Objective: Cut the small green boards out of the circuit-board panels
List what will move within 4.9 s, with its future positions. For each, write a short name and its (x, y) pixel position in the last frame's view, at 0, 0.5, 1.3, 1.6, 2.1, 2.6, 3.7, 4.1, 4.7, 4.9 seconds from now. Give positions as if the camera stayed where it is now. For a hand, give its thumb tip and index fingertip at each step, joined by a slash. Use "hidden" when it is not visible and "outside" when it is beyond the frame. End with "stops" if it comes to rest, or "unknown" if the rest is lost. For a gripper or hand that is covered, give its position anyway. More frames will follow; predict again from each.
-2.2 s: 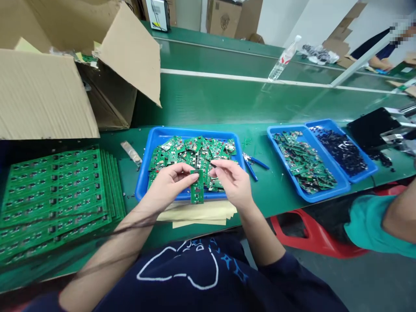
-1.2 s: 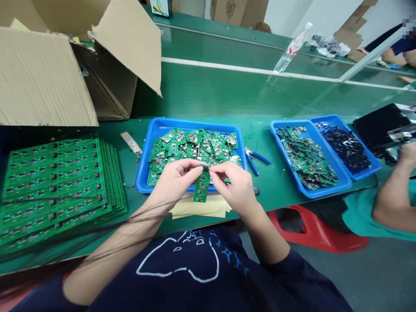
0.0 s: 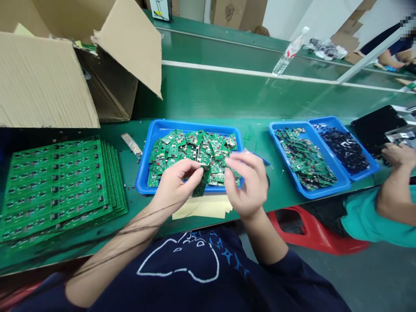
small green circuit board with black ribbon cable: (201, 180) (204, 174) (198, 173) (202, 177) (201, 175) (201, 174) (200, 174) (203, 176) (199, 172) (198, 171)
left hand: (202, 171)/(202, 175) (207, 184)/(211, 170) (196, 183)/(196, 167) (201, 181)/(200, 172) (202, 183)/(198, 171) (204, 185)/(199, 169) (198, 184)/(201, 174) (196, 182)/(203, 174) (196, 176)/(198, 169) (197, 178)/(197, 169)
right hand: (224, 172)/(217, 165) (216, 172)/(217, 173) (251, 159)/(255, 143) (210, 183)/(202, 179) (208, 181)/(212, 191) (205, 178)/(203, 170) (266, 151)/(269, 124) (213, 180)/(209, 183) (207, 177)/(200, 174) (204, 179)/(201, 178)

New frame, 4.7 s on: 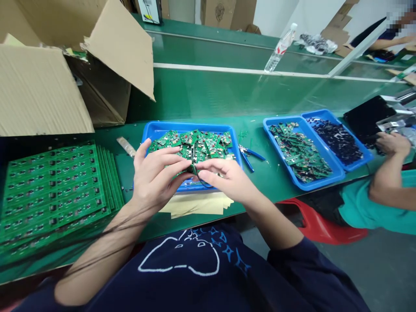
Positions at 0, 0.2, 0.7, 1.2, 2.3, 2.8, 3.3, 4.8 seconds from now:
small green circuit board with black ribbon cable: (193, 170) (192, 169) (192, 170) (189, 177) (202, 186) (309, 142) (308, 141) hidden
small green circuit board with black ribbon cable: hidden hidden hidden hidden hidden hidden (176, 152) (192, 181)
left hand: (191, 174)/(192, 166) (192, 176)/(191, 167) (192, 178)/(193, 169) (186, 171)/(193, 170) (200, 177)/(205, 179) (195, 157)/(189, 156) (181, 153)/(177, 159) (194, 167)/(195, 173)
right hand: (201, 173)/(195, 172) (197, 176)/(196, 175) (195, 177)/(194, 175) (202, 179)/(209, 144) (217, 173)/(228, 150) (301, 144)/(327, 129) (295, 140)/(326, 126) (203, 173)/(197, 168)

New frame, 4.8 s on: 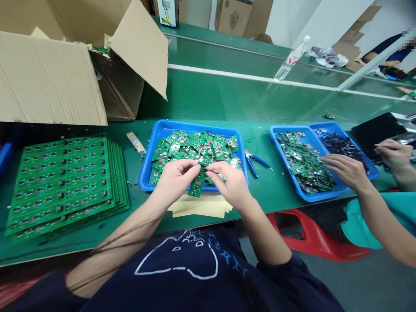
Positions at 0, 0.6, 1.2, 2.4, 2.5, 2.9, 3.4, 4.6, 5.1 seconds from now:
small green circuit board with black ribbon cable: (198, 181) (200, 182) (201, 180) (207, 172) (211, 175) (206, 178) (205, 173) (204, 176) (201, 197)
left hand: (201, 168)/(201, 174) (201, 167)/(199, 180) (203, 167)/(200, 178) (202, 174)/(209, 170) (205, 178)/(212, 174) (207, 187)/(208, 177) (205, 181)/(204, 170) (205, 186)/(204, 172) (205, 191)/(206, 182)
right hand: (209, 173)/(204, 169) (209, 170)/(207, 174) (211, 172)/(211, 160) (214, 176)/(214, 171) (217, 171)/(217, 171) (217, 179)/(216, 181) (229, 173)/(224, 173) (208, 176)/(208, 176) (218, 180)/(206, 182)

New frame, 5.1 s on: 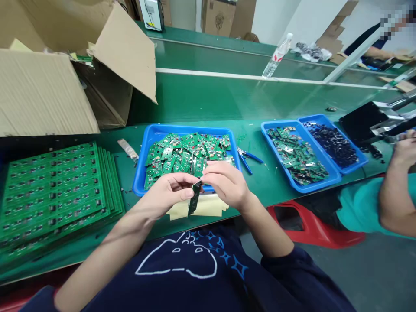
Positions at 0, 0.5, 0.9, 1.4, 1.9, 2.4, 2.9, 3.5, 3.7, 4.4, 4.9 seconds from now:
small green circuit board with black ribbon cable: (194, 198) (197, 184) (197, 181) (197, 175) (197, 174) (201, 176) (192, 184) (206, 187) (266, 162) hidden hidden
small green circuit board with black ribbon cable: hidden hidden hidden hidden hidden hidden hidden hidden hidden (151, 162) (182, 148)
left hand: (197, 191)/(199, 182) (199, 193)/(198, 181) (198, 189)/(197, 178) (196, 183)/(194, 172) (196, 180)/(195, 169) (198, 182)/(200, 173) (196, 175)/(199, 183) (205, 182)/(206, 177) (186, 172)/(185, 163) (161, 159)/(156, 155) (168, 150)/(164, 140)
right hand: (210, 180)/(198, 183) (205, 182)/(204, 185) (207, 178)/(202, 183) (212, 173)/(206, 175) (200, 178)/(199, 178) (193, 181)/(196, 181) (201, 183)/(223, 147) (217, 174)/(220, 157) (271, 156)/(295, 139) (256, 144)/(283, 124) (184, 159)/(198, 129)

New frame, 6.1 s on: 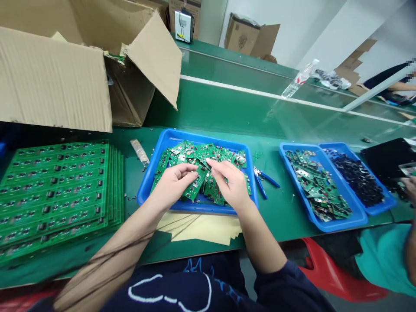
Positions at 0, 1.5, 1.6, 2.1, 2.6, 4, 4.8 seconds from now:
small green circuit board with black ribbon cable: (196, 184) (198, 191) (198, 191) (197, 190) (196, 182) (203, 179) (202, 173)
left hand: (200, 174)/(200, 171) (202, 178)/(202, 178) (202, 177)/(202, 179) (203, 177)/(200, 183) (198, 170)/(198, 172) (206, 179)/(206, 172) (202, 176)/(201, 165)
right hand: (215, 172)/(203, 162) (211, 179)/(202, 157) (211, 179)/(201, 158) (214, 174)/(208, 155) (214, 176)/(209, 177) (212, 173)/(213, 174) (208, 178)/(205, 168)

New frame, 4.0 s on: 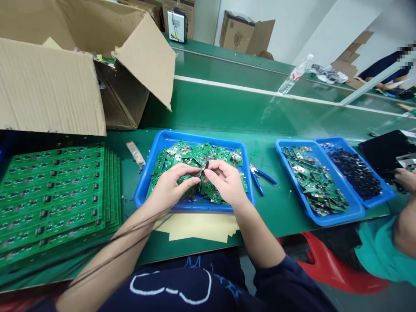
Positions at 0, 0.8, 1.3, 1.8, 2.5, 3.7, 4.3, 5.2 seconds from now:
left hand: (200, 179)/(201, 172) (196, 176)/(195, 165) (198, 179)/(198, 169) (198, 175)/(196, 165) (199, 177)/(199, 167) (202, 185)/(204, 177) (203, 186)/(206, 176) (198, 177)/(199, 169)
right hand: (206, 172)/(207, 174) (202, 178)/(200, 168) (202, 177)/(203, 167) (199, 178)/(199, 175) (201, 175)/(203, 176) (213, 172)/(211, 164) (209, 172)/(210, 175) (206, 174)/(202, 168)

